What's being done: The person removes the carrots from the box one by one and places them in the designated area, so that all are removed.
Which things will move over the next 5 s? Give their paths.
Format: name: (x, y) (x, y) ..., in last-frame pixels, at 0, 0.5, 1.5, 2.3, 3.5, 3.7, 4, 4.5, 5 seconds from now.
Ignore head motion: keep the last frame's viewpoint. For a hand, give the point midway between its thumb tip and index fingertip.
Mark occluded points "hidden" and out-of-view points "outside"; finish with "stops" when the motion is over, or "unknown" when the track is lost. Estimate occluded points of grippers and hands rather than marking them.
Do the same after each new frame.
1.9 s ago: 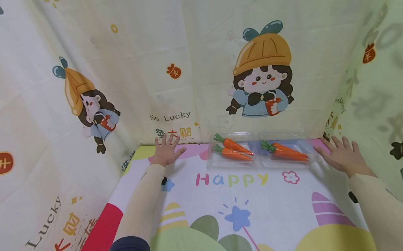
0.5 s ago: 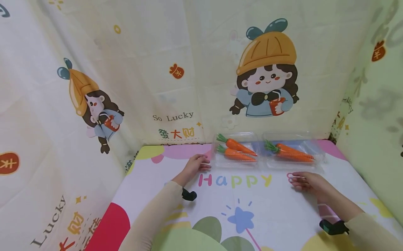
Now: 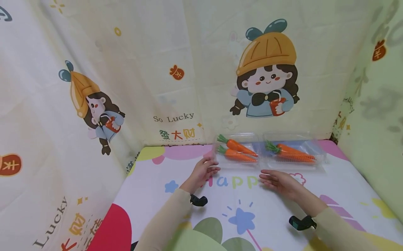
clear plastic clamshell box: (237, 153) (235, 155) (240, 177) (241, 182) (241, 183) (241, 183) (240, 182) (239, 180) (240, 184)
orange toy carrot: (238, 146) (237, 150) (241, 172) (242, 177) (241, 178) (241, 178) (241, 178) (241, 178) (242, 186)
orange toy carrot: (237, 155) (235, 159) (240, 182) (241, 188) (241, 189) (241, 189) (241, 189) (241, 189) (241, 198)
left hand: (213, 161) (210, 165) (212, 195) (213, 206) (207, 188) (206, 184) (206, 178) (206, 163) (209, 161)
right hand: (264, 173) (261, 169) (272, 182) (274, 195) (276, 193) (274, 192) (269, 185) (268, 185) (270, 194)

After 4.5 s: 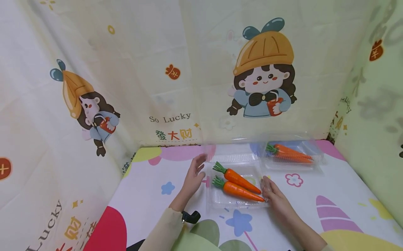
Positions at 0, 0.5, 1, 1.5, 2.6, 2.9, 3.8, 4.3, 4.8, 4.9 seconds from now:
orange toy carrot: (238, 179) (239, 187) (239, 188) (239, 188) (237, 188) (237, 187) (243, 179) (252, 185) (273, 190) (276, 191)
orange toy carrot: (238, 191) (239, 200) stops
left hand: (203, 164) (206, 162) (208, 167) (208, 169) (206, 190) (207, 194) stops
right hand: (265, 186) (267, 195) (269, 198) (267, 197) (238, 189) (236, 190) (243, 179) (253, 181) (275, 194) (278, 195)

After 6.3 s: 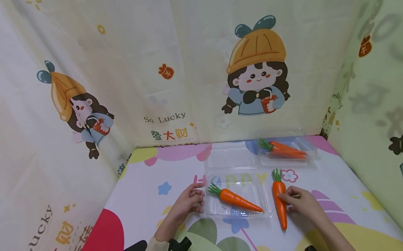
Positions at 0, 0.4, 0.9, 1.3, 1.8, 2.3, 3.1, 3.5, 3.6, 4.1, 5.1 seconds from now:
orange toy carrot: (235, 199) (235, 199) (235, 199) (235, 199) (235, 199) (234, 199) (234, 199) (234, 198) (234, 198) (233, 196) (233, 181)
right hand: (284, 199) (285, 196) (277, 193) (254, 200) (238, 208) (234, 207) (228, 200) (228, 198) (228, 198) (227, 196) (234, 171)

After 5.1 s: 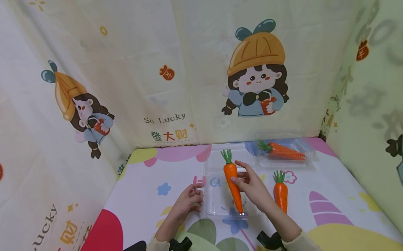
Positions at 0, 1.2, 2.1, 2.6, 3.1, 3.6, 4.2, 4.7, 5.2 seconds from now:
clear plastic clamshell box: (234, 184) (234, 184) (234, 184) (234, 184) (228, 184) (215, 185) (208, 183) (209, 184) (207, 182)
orange toy carrot: (233, 181) (249, 187) (287, 198) (295, 201) (296, 202) (297, 203) (296, 203) stops
left hand: (202, 194) (203, 194) (202, 194) (202, 194) (196, 193) (183, 192) (174, 190) (204, 184) (240, 198)
right hand: (233, 172) (251, 176) (292, 188) (297, 190) (298, 193) (299, 194) (300, 192) (312, 181) (310, 161)

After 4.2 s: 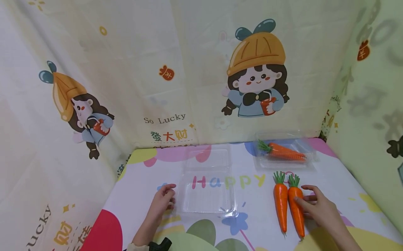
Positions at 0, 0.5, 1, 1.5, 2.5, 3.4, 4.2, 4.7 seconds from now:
clear plastic clamshell box: (208, 184) (209, 184) (206, 182) (206, 182) (198, 182) (185, 182) (175, 182) (172, 181)
clear plastic box of carrots: (283, 151) (283, 151) (283, 151) (281, 151) (280, 152) (266, 153) (250, 156) (244, 160)
left hand: (173, 191) (203, 184) (239, 199) (243, 202) (232, 202) (218, 198) (206, 195) (201, 194)
right hand: (300, 193) (313, 182) (311, 162) (301, 156) (300, 158) (284, 161) (269, 166) (261, 170)

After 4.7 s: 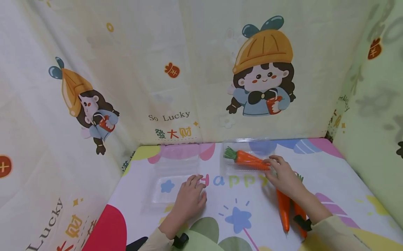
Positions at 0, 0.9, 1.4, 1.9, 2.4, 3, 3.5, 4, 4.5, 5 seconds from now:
clear plastic box of carrots: (248, 159) (243, 162) (243, 162) (244, 168) (240, 175) (238, 177) stops
left hand: (205, 192) (215, 175) (216, 176) (218, 186) (212, 193) (209, 193) (206, 183) stops
right hand: (266, 169) (281, 171) (274, 177) (276, 184) (271, 195) (268, 197) (272, 196) (269, 195) (270, 198) (268, 203)

